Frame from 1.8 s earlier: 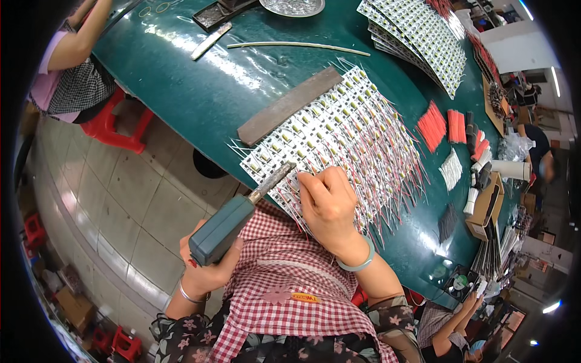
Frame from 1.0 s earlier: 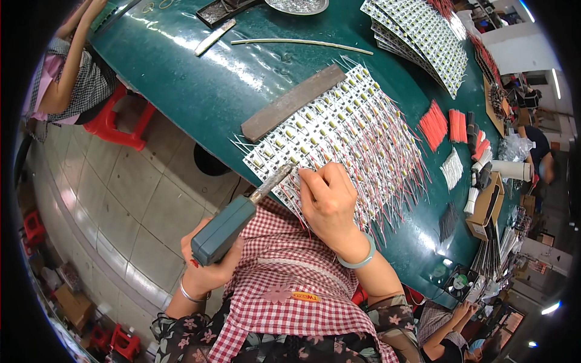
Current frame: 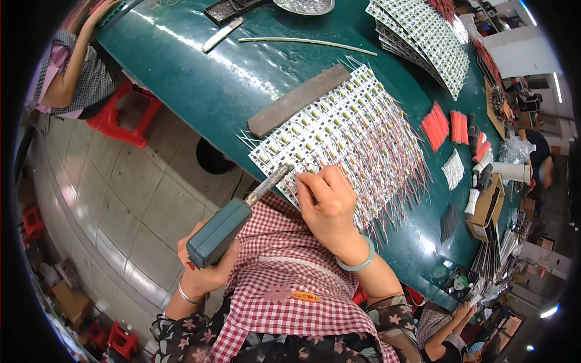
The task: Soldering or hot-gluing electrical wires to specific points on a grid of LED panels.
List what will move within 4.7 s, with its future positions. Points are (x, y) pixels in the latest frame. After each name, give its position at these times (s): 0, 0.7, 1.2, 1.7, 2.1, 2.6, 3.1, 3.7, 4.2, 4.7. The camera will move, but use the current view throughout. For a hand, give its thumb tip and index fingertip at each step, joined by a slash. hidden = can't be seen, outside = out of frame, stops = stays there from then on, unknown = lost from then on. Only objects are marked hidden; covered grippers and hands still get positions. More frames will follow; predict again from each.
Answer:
teal soldering gun: (227, 226) (230, 228) (217, 229) (199, 193) (201, 181) (214, 171) (208, 167) (228, 197) (213, 226) (214, 236)
left hand: (235, 244)/(228, 228) (235, 246)/(230, 234) (228, 248)/(222, 233) (218, 211)/(216, 193) (214, 206)/(214, 191) (232, 199)/(223, 203) (230, 200)/(218, 176) (247, 218)/(237, 197) (235, 245)/(221, 228) (228, 253)/(219, 240)
right hand: (302, 183)/(302, 177) (299, 183)/(302, 182) (296, 184)/(301, 186) (291, 191)/(295, 187) (290, 206)/(295, 201) (298, 221)/(302, 214) (429, 231)/(434, 232) (430, 227)/(433, 228) (318, 187)/(323, 186) (286, 192)/(293, 193)

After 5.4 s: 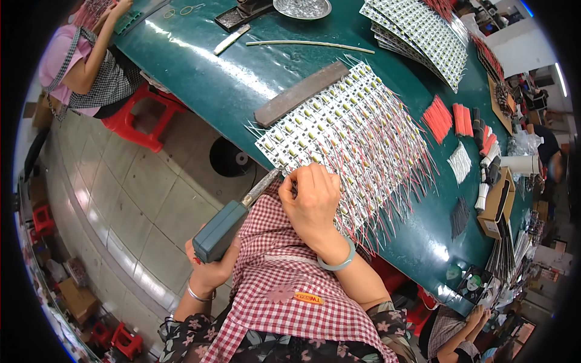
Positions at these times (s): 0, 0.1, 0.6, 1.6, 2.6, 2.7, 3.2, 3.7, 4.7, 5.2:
teal soldering gun: (227, 225) (226, 225) (212, 225) (217, 226) (218, 225) (216, 223) (190, 189) (219, 87) (240, 58) (203, 33)
left hand: (237, 241)/(230, 232) (236, 241)/(230, 232) (227, 241)/(221, 231) (229, 241)/(223, 230) (231, 238)/(225, 230) (228, 237)/(222, 228) (214, 210)/(209, 194) (222, 96)/(231, 104) (232, 71)/(210, 81) (202, 45)/(192, 63)

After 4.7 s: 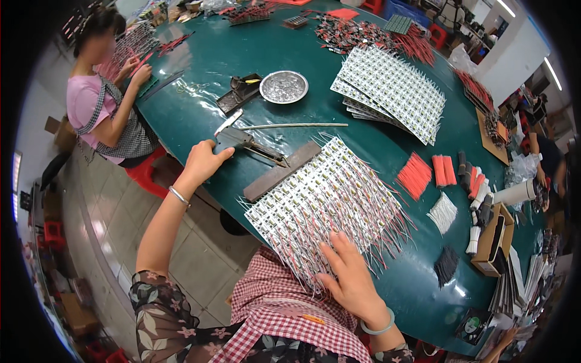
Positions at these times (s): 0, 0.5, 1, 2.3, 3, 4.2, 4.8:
teal soldering gun: (236, 140) (207, 116) (205, 106) (201, 110) stops
long thin pale stick: (293, 125) (293, 125) (293, 125) (284, 133) (224, 244) (236, 228) (233, 232)
left hand: (232, 150)/(215, 156) (208, 124)/(201, 139) (208, 111)/(197, 123) (277, 145)/(275, 140) (210, 276)/(207, 273) (210, 259)/(210, 255) (208, 266)/(209, 259)
right hand: (318, 275)/(323, 242) (317, 243)/(322, 210) (345, 187)/(339, 145) (330, 225)/(316, 225) (293, 227)/(296, 195) (296, 233)/(297, 202) (274, 203)/(273, 199)

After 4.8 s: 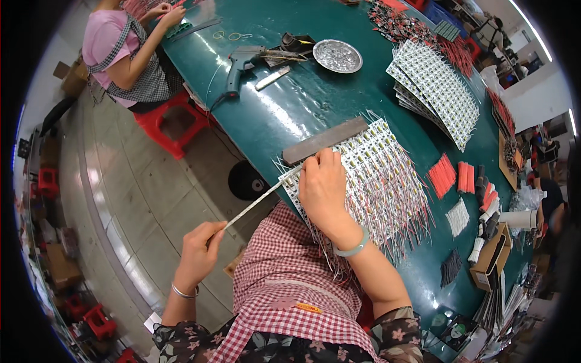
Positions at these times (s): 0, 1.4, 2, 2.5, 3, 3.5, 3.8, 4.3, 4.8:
long thin pale stick: (263, 196) (248, 191) (254, 187) (258, 187) (257, 189) (259, 186) (259, 187) (257, 189) (286, 168)
left hand: (222, 231)/(224, 224) (218, 226)/(222, 219) (218, 226)/(221, 218) (213, 230)/(215, 222) (215, 231)/(217, 224) (217, 230)/(219, 222) (215, 230)/(217, 223) (218, 231)/(221, 223) (246, 210)/(250, 201)
right hand: (308, 172)/(309, 168) (312, 162)/(313, 162) (348, 137)/(331, 125) (315, 158)/(317, 153) (309, 167)/(309, 165) (310, 168)/(313, 164) (305, 168)/(308, 161) (309, 168)/(310, 161) (324, 185)/(329, 174)

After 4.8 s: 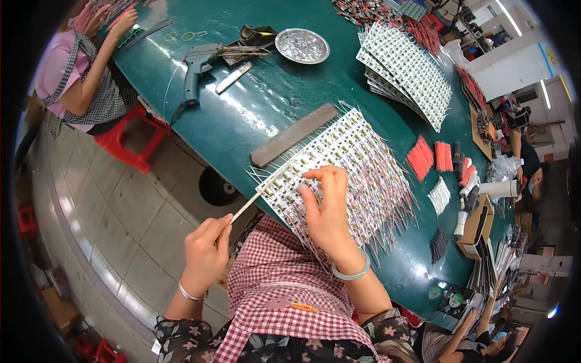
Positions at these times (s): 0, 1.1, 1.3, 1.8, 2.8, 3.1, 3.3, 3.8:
long thin pale stick: (267, 185) (267, 183) (271, 179) (299, 154) (298, 153) (295, 153) (281, 165) (307, 148)
left hand: (227, 227)/(229, 217) (225, 233)/(226, 222) (228, 229)/(230, 219) (254, 200)/(256, 189) (247, 197)/(250, 188) (242, 200)/(245, 189) (236, 203)/(238, 193) (252, 194)/(254, 187)
right hand: (304, 188)/(308, 176) (305, 148)/(313, 141) (308, 147)/(313, 141) (329, 154)/(331, 151) (341, 125)/(342, 121) (340, 128)/(338, 123) (340, 127)/(337, 122) (350, 131)/(352, 131)

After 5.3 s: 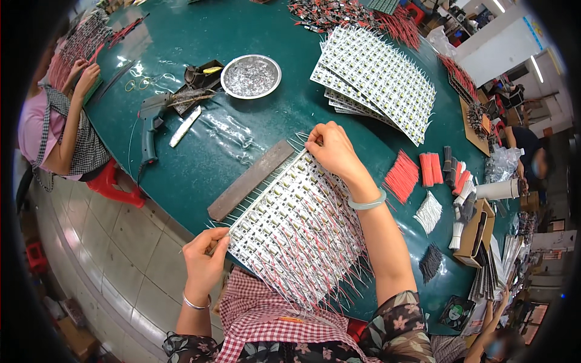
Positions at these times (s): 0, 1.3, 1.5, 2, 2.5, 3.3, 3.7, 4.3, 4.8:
long thin pale stick: (267, 190) (274, 182) (274, 182) (275, 178) (274, 194) (275, 187) (274, 194) (285, 201) (295, 210)
left hand: (226, 239)/(225, 231) (229, 229)/(239, 219) (227, 229)/(238, 218) (229, 233)/(233, 220) (228, 240)/(227, 230) (223, 234)/(226, 225) (229, 238)/(227, 232) (238, 255)/(242, 243) (240, 262)/(248, 248)
right hand: (308, 145)/(313, 144) (317, 139)/(316, 137) (317, 139)/(316, 136) (318, 142)/(318, 140) (323, 148)/(324, 147) (322, 148)/(324, 146) (322, 148)/(323, 147) (325, 160)/(328, 156) (339, 169)/(342, 162)

